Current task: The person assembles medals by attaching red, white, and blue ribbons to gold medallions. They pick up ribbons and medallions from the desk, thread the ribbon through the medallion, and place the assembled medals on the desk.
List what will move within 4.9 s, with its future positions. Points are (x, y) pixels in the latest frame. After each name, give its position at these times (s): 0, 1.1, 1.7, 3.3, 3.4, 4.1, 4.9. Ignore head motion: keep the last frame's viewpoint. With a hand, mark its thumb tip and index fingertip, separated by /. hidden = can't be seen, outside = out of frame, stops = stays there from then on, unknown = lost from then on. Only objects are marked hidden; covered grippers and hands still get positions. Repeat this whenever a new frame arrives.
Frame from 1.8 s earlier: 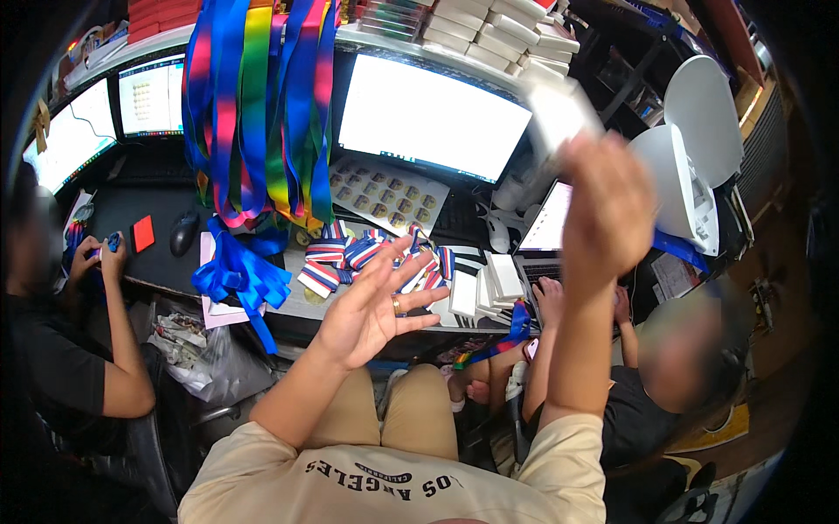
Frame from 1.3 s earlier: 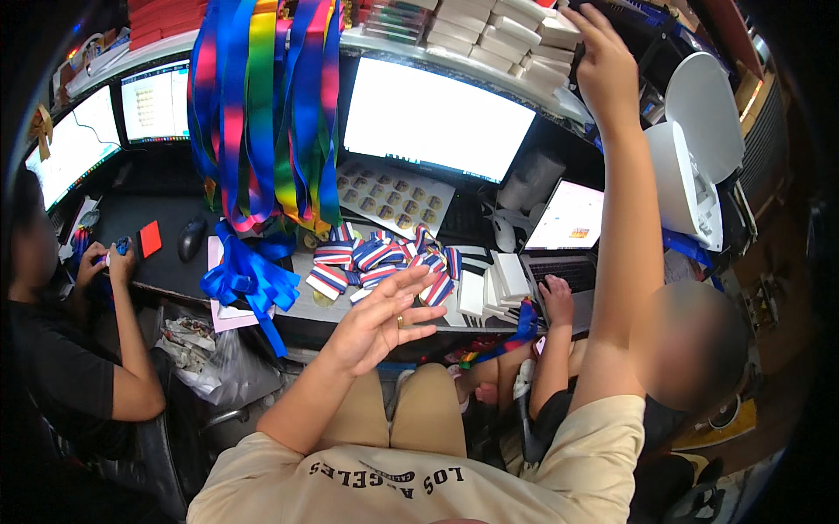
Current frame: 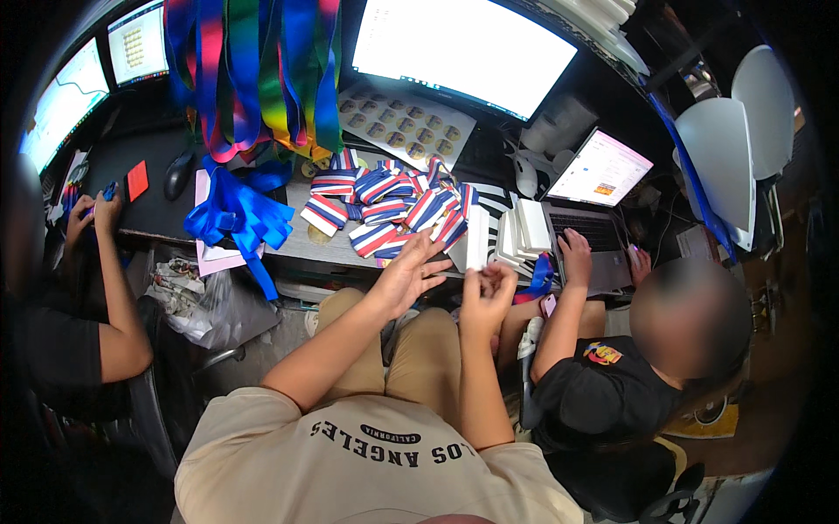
white cardboard box half: (480, 238) (504, 247) (469, 237) outside outside (644, 21) hidden
white box half with red and yellow insert: (475, 238) (407, 120) (450, 236) outside outside (648, 16) hidden
left hand: (422, 235)/(433, 231) (431, 137)/(393, 89) (454, 212)/(436, 185) (410, 231)/(413, 183) (408, 233)/(412, 184) (407, 245)/(414, 197) (409, 244)/(414, 211)
right hand: (466, 273)/(483, 267) (493, 291)/(514, 279) (473, 272)/(469, 240) (661, 25)/(668, 10) (671, 23)/(682, 13) (649, 55)/(650, 42) (529, 212)/(549, 199)

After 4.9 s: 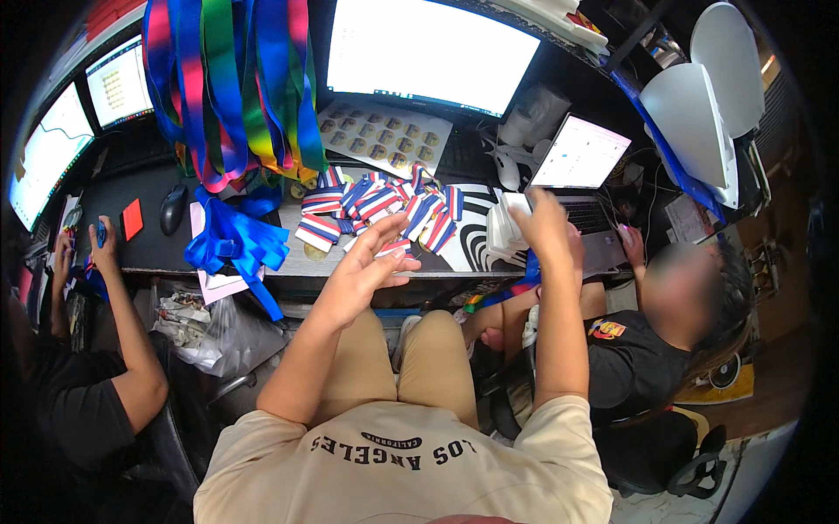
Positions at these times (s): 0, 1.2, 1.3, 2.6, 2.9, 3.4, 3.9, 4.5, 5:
white cardboard box half: (516, 214) (510, 228) (506, 233) (456, 238) (447, 232) (641, 49) (587, 5) hidden hidden
white cardboard box half: (514, 214) (405, 170) (400, 173) (448, 236) (443, 231) (641, 49) (587, 4) hidden hidden
left hand: (400, 249)/(402, 218) (423, 186)/(391, 149) (425, 192)/(391, 149) (453, 213)/(443, 183) (437, 203)/(433, 188) (408, 202)/(414, 175) (427, 235)/(424, 193) (413, 232)/(414, 204) (437, 241)/(442, 235)
right hand: (513, 205)/(531, 189) (511, 256)/(535, 247) (511, 261)/(534, 251) (475, 256)/(460, 236) (440, 275)/(457, 243) (620, 118)/(624, 97) (599, 13)/(599, 11) (508, 225)/(524, 210) (513, 229)/(529, 217)

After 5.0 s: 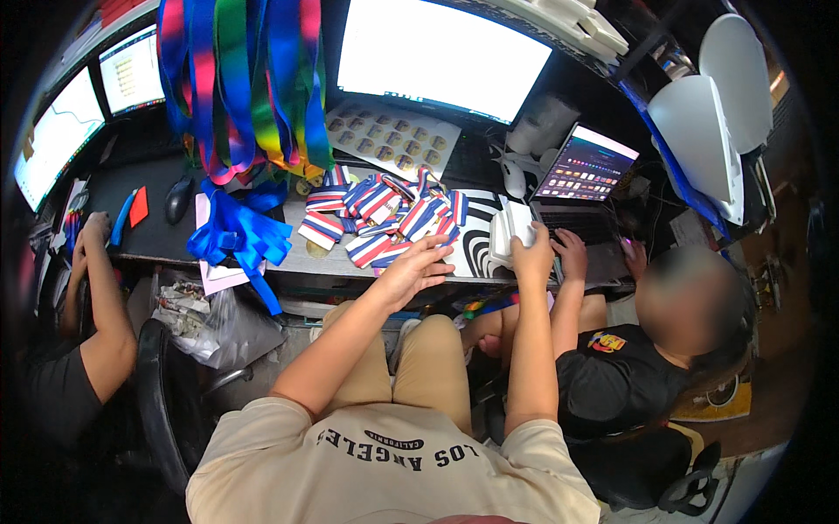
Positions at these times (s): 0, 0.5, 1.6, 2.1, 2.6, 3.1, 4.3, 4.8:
white box half with printed card: (520, 223) (427, 229) (482, 218) (459, 242) (445, 243) outside (606, 25) (606, 25)
white box half with red and yellow insert: (518, 223) (423, 231) (439, 215) (453, 240) (442, 243) outside (607, 20) (607, 20)
white cardboard box half: hidden hidden hidden hidden (514, 236) (514, 236) (505, 222) (430, 239)
white box half with red and yellow insert: hidden hidden hidden hidden (511, 236) (511, 236) (502, 222) (422, 242)
left hand: (439, 244)/(445, 239) (373, 220)/(427, 209) (452, 190)/(459, 190) (454, 211)/(437, 178) (438, 207)/(436, 202) (434, 226)/(431, 195) (416, 224)/(433, 227) (371, 230)/(424, 219)
right hand: (516, 237)/(533, 225) (422, 265)/(447, 257) (495, 254)/(492, 226) (482, 264)/(462, 237) (447, 286)/(443, 272) (639, 8)/(644, 3) (492, 242)/(512, 219) (427, 271)/(447, 240)

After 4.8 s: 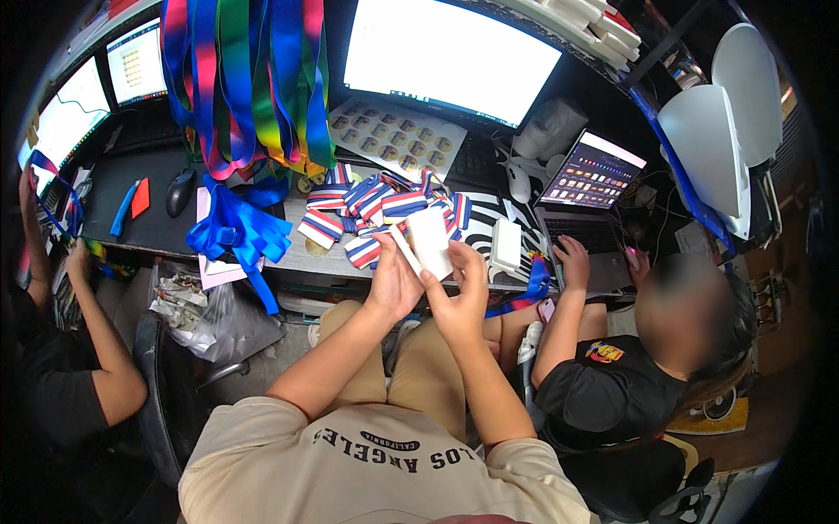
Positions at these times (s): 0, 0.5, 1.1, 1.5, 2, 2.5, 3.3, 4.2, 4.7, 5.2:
white cardboard box half: (430, 242) (500, 244) (472, 238) (452, 257) (431, 247) outside (628, 26) hidden hidden hidden
white box half with red and yellow insert: (422, 245) (401, 173) (418, 207) (443, 255) (430, 248) outside (628, 23) hidden hidden hidden
white box half with red insert: hidden hidden hidden (506, 247) (506, 247) (506, 247) (505, 241) (484, 228) (499, 231) (473, 234)
white cardboard box half: hidden hidden hidden (504, 247) (504, 247) (504, 247) (502, 242) (392, 184) (402, 126) (463, 254)
left hand: (372, 231)/(425, 221) (420, 191)/(392, 158) (416, 170)/(431, 172) (450, 223)/(434, 199) (424, 208)/(428, 202) (408, 214)/(421, 200) (406, 237)/(413, 217) (416, 190)/(392, 159) (417, 137)/(398, 108) (470, 236)/(446, 200)
right hand: (426, 275)/(448, 244) (491, 273)/(521, 253) (480, 268)/(496, 240) (476, 271)/(467, 241) (445, 293)/(433, 277) (657, 25)/(653, 3) (505, 229)/(520, 216) (473, 259)/(499, 234) (493, 257)/(513, 233) (489, 267)/(483, 229)

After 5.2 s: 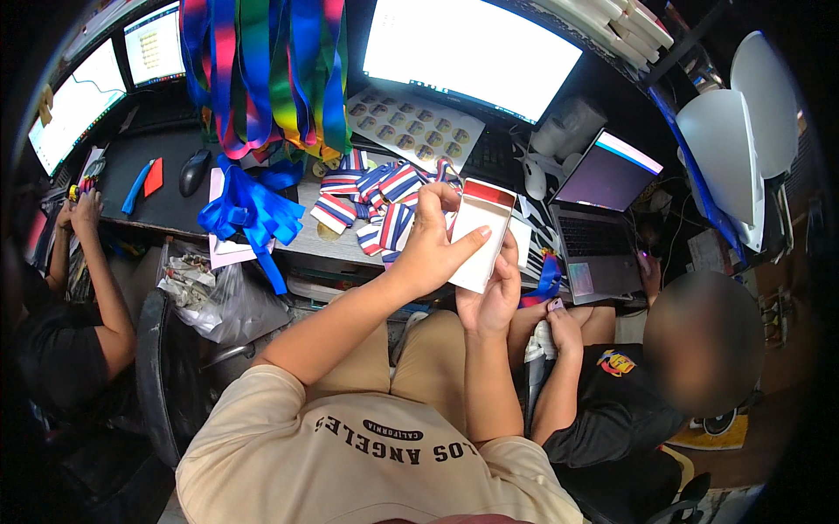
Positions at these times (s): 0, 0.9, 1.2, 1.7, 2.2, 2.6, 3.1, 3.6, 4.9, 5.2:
white box half with red insert: (486, 225) (474, 203) (726, 23) (649, 16) (643, 9) (657, 17) (657, 17) hidden hidden hidden
white cardboard box half: (475, 245) (474, 203) (725, 23) (649, 16) (643, 9) (657, 17) (657, 17) hidden hidden hidden
white box half with red insert: (519, 241) (519, 241) (519, 241) (519, 241) (519, 241) (519, 241) (515, 237) (443, 237) (510, 232) (501, 229)
white cardboard box half: (518, 242) (518, 242) (518, 242) (518, 242) (518, 242) (518, 242) (513, 238) (439, 238) (445, 163) (478, 243)
left hand: (483, 228)/(461, 190) (448, 183)/(457, 163) (451, 198)/(461, 158) (449, 230)/(455, 173) (453, 236)/(458, 183) (453, 245)/(460, 197) (432, 228)/(436, 213) (383, 213)/(443, 213) (443, 144)/(439, 132) (472, 211)/(468, 202)
right hand: (501, 259)/(496, 222) (510, 243)/(504, 227) (697, 70)/(702, 59) (670, 29)/(664, 9) (669, 17)/outside (676, 41)/(673, 8) (506, 244)/(524, 232) (441, 267)/(462, 243) (509, 264)/(533, 240) (510, 265)/(512, 231)

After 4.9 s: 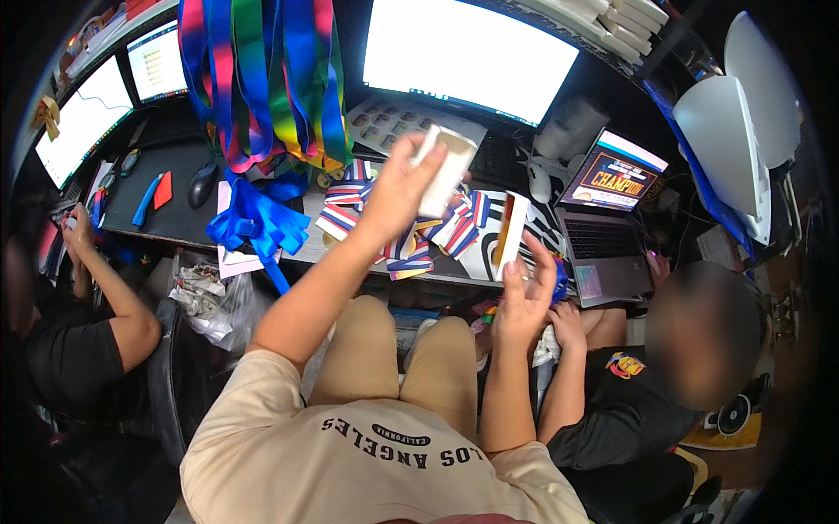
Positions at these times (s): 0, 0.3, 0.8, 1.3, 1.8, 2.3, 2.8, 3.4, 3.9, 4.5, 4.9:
white box half with red insert: (510, 236) (500, 234) (486, 239) (459, 243) (535, 124) outside outside outside hidden hidden hidden
white cardboard box half: (442, 170) (477, 248) (469, 255) (458, 243) (535, 124) outside outside outside hidden hidden hidden
gold medals with red, white and blue ribbons: (399, 194) (399, 194) (399, 194) (399, 194) (399, 194) (399, 194) (399, 194) (399, 194) (401, 199) (405, 190) (428, 237)
left hand: (440, 151)/(437, 139) (470, 217)/(467, 208) (467, 221)/(459, 183) (451, 221)/(454, 202) (406, 178)/(421, 150) (444, 230)/(447, 193) (282, 214)/(329, 144) (434, 312)/(434, 236) (403, 224)/(404, 185) (395, 172)/(404, 157) (430, 218)/(433, 183)
right hand: (511, 268)/(535, 243) (511, 269)/(513, 235) (495, 272)/(496, 240) (457, 283)/(451, 266) (562, 202)/(548, 186) outside (365, 280)/(392, 209) (444, 318)/(470, 270) (470, 310)/(489, 280) (481, 278)/(485, 256) (433, 232)/(430, 216)

